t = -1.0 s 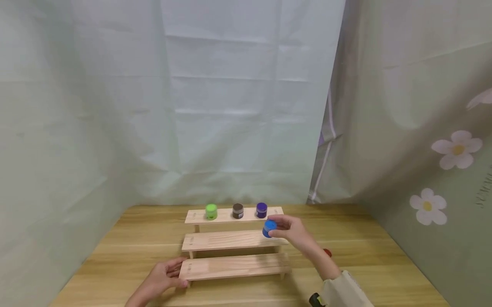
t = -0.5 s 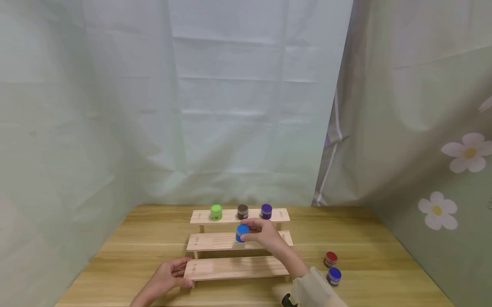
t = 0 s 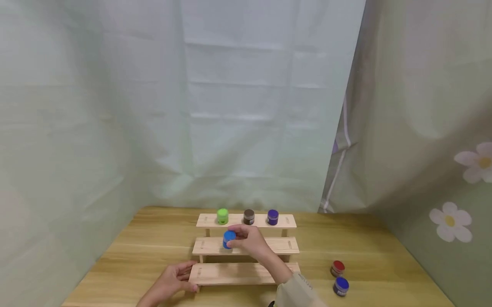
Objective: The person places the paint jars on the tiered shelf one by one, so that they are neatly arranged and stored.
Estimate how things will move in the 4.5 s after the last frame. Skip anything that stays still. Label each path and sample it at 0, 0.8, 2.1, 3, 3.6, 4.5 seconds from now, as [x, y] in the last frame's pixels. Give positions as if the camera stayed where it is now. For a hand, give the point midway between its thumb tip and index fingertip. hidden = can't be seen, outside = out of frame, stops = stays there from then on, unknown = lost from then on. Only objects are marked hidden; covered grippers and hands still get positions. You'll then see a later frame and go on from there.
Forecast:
light blue paint jar: [229, 240] [220, 242] stops
right hand: [218, 237] [208, 239] [209, 241] [250, 236] [291, 236] [325, 247]

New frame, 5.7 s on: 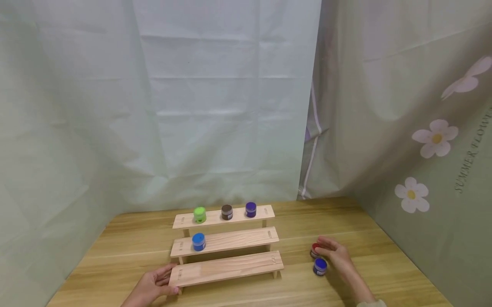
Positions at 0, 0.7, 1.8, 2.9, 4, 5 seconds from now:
red paint jar: [316, 251] [317, 250] [310, 235] [276, 227] [238, 232] [228, 237]
right hand: [310, 244] [306, 246] [300, 233] [265, 223] [226, 229] [215, 234]

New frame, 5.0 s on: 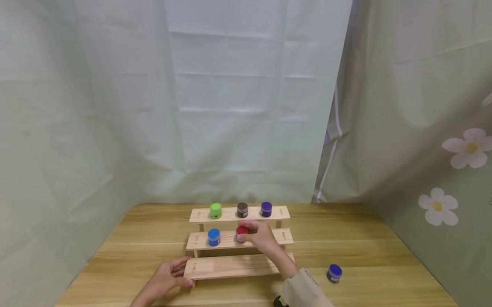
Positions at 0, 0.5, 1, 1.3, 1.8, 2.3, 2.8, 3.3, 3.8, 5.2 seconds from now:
right hand: [229, 231] [231, 231] [242, 230] [256, 228] [292, 228] [322, 242] [328, 253] [332, 259] [327, 265] [326, 262]

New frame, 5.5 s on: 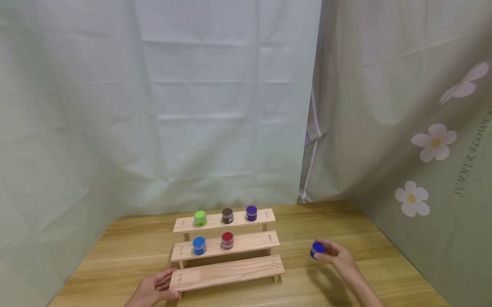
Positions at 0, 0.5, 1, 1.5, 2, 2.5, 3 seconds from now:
dark blue paint jar: [317, 251] [293, 238] [266, 233] [254, 235] [252, 237] [253, 238] hidden
right hand: [307, 248] [283, 234] [255, 229] [242, 232] stops

